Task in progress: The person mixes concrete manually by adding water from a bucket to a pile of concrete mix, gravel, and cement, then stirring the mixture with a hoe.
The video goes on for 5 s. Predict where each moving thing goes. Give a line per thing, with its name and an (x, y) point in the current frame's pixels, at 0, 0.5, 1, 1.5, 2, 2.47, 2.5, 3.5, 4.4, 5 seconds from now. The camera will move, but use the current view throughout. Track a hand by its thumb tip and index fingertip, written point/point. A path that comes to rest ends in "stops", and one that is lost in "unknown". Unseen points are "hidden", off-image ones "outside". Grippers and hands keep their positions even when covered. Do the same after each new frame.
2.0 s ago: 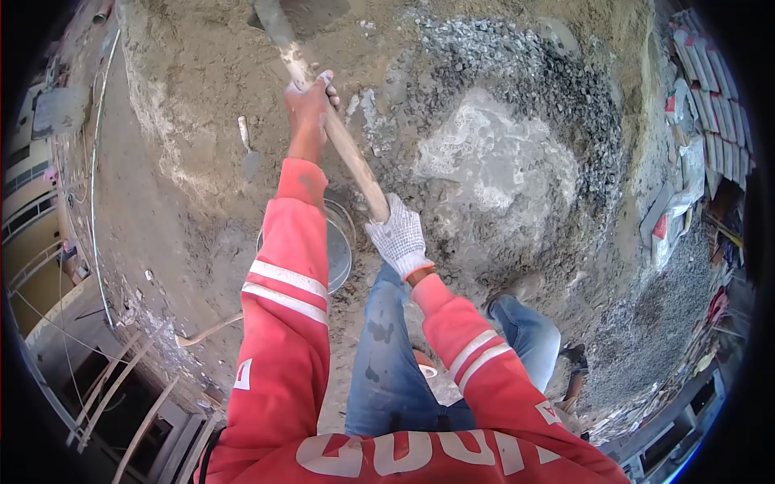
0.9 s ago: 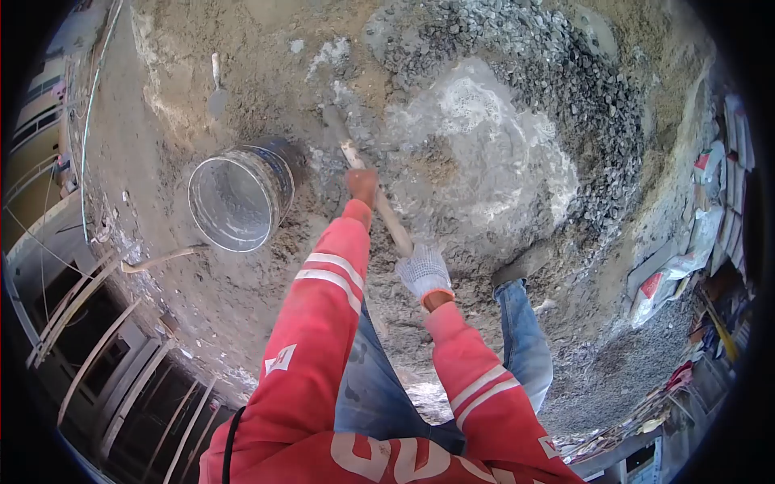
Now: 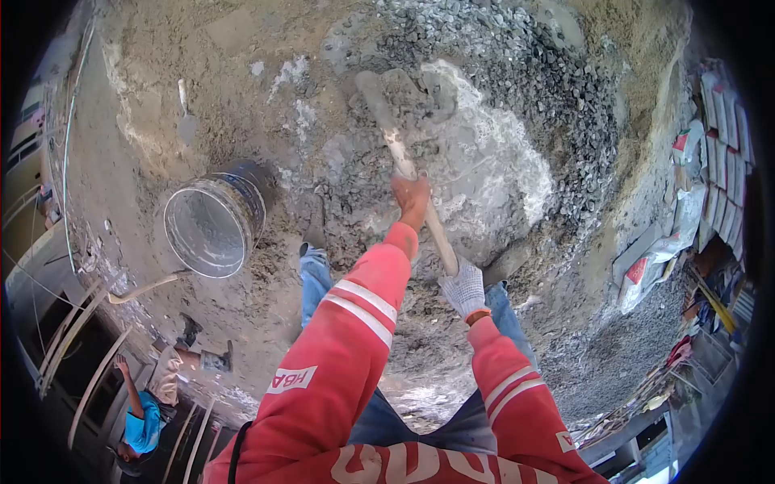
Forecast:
wooden-handled hoe: (401, 160) (347, 205) (334, 93) (391, 106) (421, 137) (449, 186) (450, 185) (456, 231) (271, 114) (322, 221)
left hand: (418, 173)/(405, 175) (366, 206)/(361, 213) (385, 98)/(365, 94) (410, 137)/(391, 132) (351, 172)/(340, 166) (378, 187)/(358, 174) (372, 184)/(350, 169) (399, 193)/(410, 178) (299, 118)/(281, 118) (334, 214)/(309, 214)
right hand: (440, 274)/(452, 259) (410, 295)/(421, 281) (454, 199)/(466, 177) (411, 227)/(434, 210) (417, 292)/(442, 267) (426, 291)/(435, 288) (427, 291)/(435, 288) (441, 358)/(451, 354) (336, 241)/(352, 218) (408, 302)/(414, 282)

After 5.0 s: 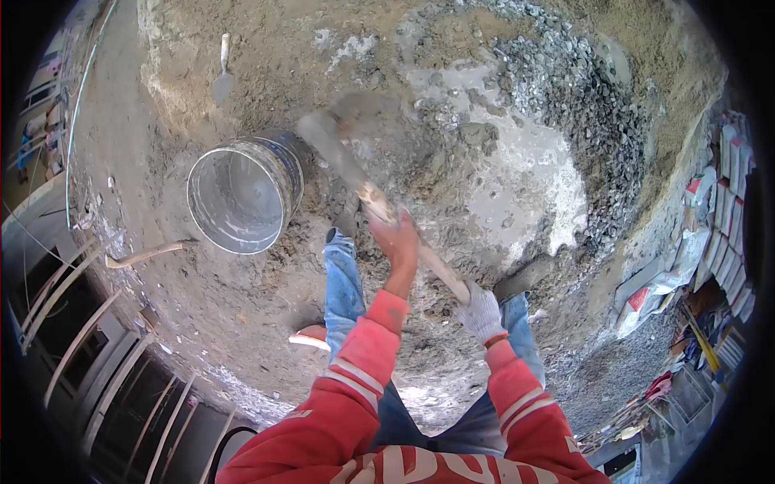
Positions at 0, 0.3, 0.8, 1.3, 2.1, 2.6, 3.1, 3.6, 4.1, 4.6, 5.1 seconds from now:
wooden-handled hoe: (380, 208) (294, 110) (429, 226) (569, 89) (674, 195) (590, 227) (589, 208) (527, 250) (553, 298) (523, 349) (481, 317)
left hand: (400, 202)/(369, 198) (311, 114)/(292, 118) (446, 228)/(428, 222) (556, 106)/(543, 96) (662, 222)/(666, 203) (571, 238)/(570, 223) (561, 210)/(563, 193) (518, 260)/(522, 245) (537, 296)/(543, 283) (511, 369)/(520, 360) (460, 312)/(468, 300)
right hand: (453, 302)/(461, 283) (367, 220)/(379, 206) (472, 330)/(484, 316) (536, 203)/(544, 199) (600, 263)/(600, 262) (561, 285)/(550, 287) (557, 231)/(542, 239) (445, 301)/(445, 305) (492, 311)/(484, 313) (445, 337)/(445, 340) (438, 327)/(435, 322)

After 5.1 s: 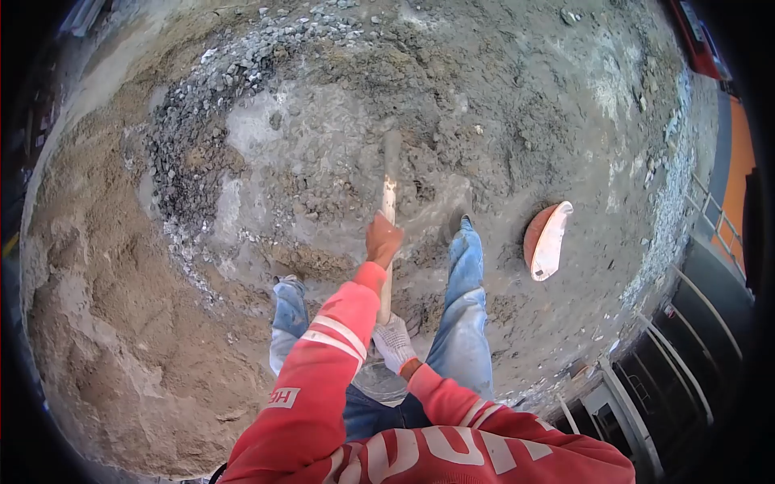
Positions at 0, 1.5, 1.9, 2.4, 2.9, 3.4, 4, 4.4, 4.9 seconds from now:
wooden-handled hoe: (389, 206) (153, 223) (223, 202) (218, 160) (251, 136) (287, 164) (326, 163) (242, 257) (187, 227)
left hand: (395, 230)/(384, 221) (167, 230)/(154, 234) (246, 199)/(246, 206) (232, 169)/(217, 172) (274, 137)/(266, 140) (305, 175)/(289, 172) (347, 180)/(333, 178) (247, 268)/(236, 266) (210, 217)/(207, 224)
right hand: (368, 324)/(368, 323) (254, 288)/(253, 261) (291, 270)/(303, 253) (320, 249)/(326, 219) (306, 219)/(320, 205) (362, 267)/(371, 243) (365, 283)/(379, 269) (321, 330)/(324, 309) (251, 271)/(259, 256)

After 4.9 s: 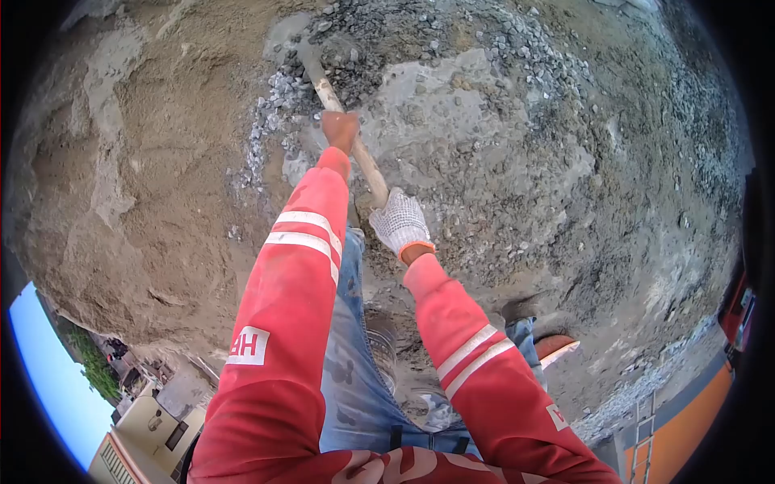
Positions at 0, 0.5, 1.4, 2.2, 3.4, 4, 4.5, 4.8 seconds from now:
wooden-handled hoe: (332, 103) (501, 272) (472, 282) (509, 287) (493, 276) (585, 246) (544, 241) (610, 153)
left hand: (355, 116)/(341, 118) (506, 263)/(504, 266) (477, 296)/(463, 285) (507, 311)/(504, 288) (483, 292)/(474, 282) (572, 258)/(568, 245) (556, 270)/(552, 251) (597, 165)/(591, 151)
right hand: (378, 214)/(394, 205) (543, 369)/(553, 357) (434, 398)/(447, 388) (416, 394)/(421, 389) (448, 386)/(449, 381) (524, 315)/(522, 314) (460, 341)/(478, 331) (547, 231)/(545, 230)

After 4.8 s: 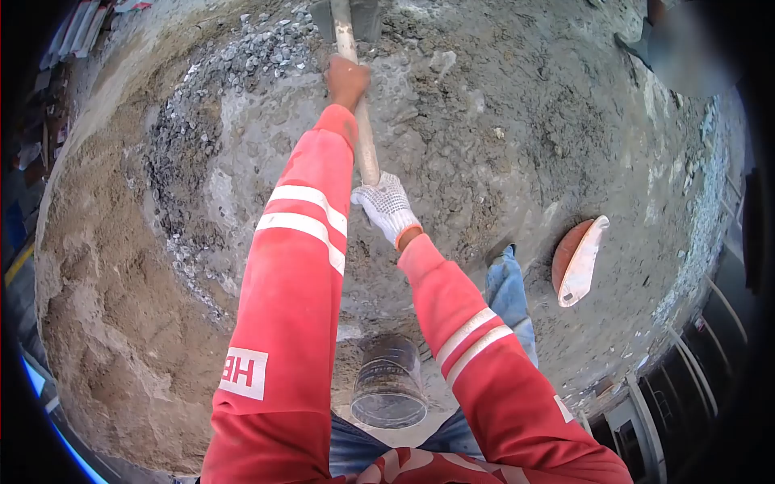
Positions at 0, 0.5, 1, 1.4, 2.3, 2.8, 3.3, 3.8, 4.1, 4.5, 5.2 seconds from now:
wooden-handled hoe: (346, 48) (341, 245) (382, 3) (403, 41) (404, 52) (432, 110) (345, 244) (242, 80) (271, 161) (310, 307) (200, 206)
left hand: (363, 69)/(348, 66) (361, 263)/(349, 262) (404, 43)/(366, 24) (411, 64)/(383, 48) (432, 96)/(391, 72) (438, 130)/(416, 118) (355, 264)/(341, 260) (265, 104)/(235, 93) (294, 163)/(289, 168) (301, 302)/(297, 292) (236, 215)/(228, 216)
right hand: (350, 198)/(363, 192) (362, 378)/(380, 361) (390, 140)/(409, 116) (394, 170)/(404, 166) (412, 229)/(437, 200) (434, 248)/(450, 243) (367, 388)/(385, 367) (267, 178)/(280, 179) (318, 309)/(336, 292) (371, 386)/(381, 375) (260, 295)/(274, 278)

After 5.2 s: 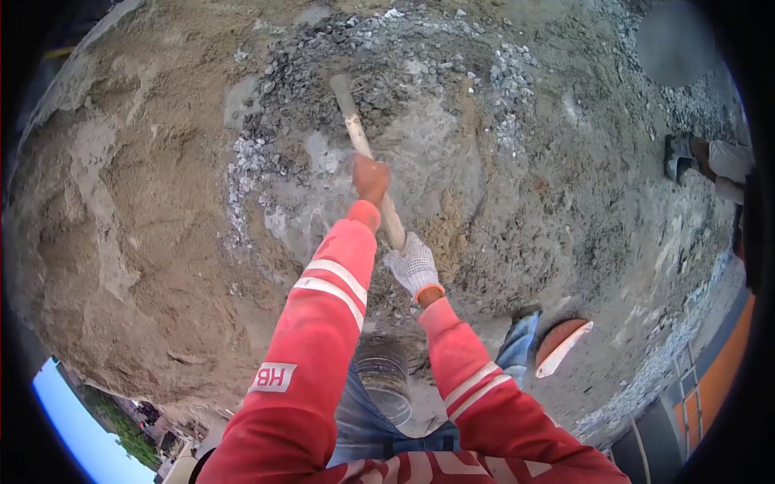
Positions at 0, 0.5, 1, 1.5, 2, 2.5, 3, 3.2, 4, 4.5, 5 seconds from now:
wooden-handled hoe: (360, 140) (436, 270) (357, 58) (459, 255) (497, 249) (508, 278) (371, 305) (300, 265) (568, 336) (464, 252) (482, 215)
left hand: (382, 172)/(366, 166) (449, 262)/(444, 254) (381, 81)/(356, 77) (466, 286)/(442, 270) (484, 269)/(472, 267) (513, 282)/(509, 283) (402, 325)/(373, 319) (354, 270)/(318, 275) (573, 325)/(570, 321) (465, 240)/(462, 243) (508, 220)/(472, 227)
right hand: (391, 262)/(409, 253) (485, 377)/(495, 362) (384, 152)/(401, 143) (469, 355)/(480, 349) (509, 333)/(506, 328) (521, 379)/(527, 363) (456, 384)/(467, 358) (379, 316)/(384, 296) (639, 338)/(638, 324) (541, 310)/(544, 298) (538, 267)/(541, 256)

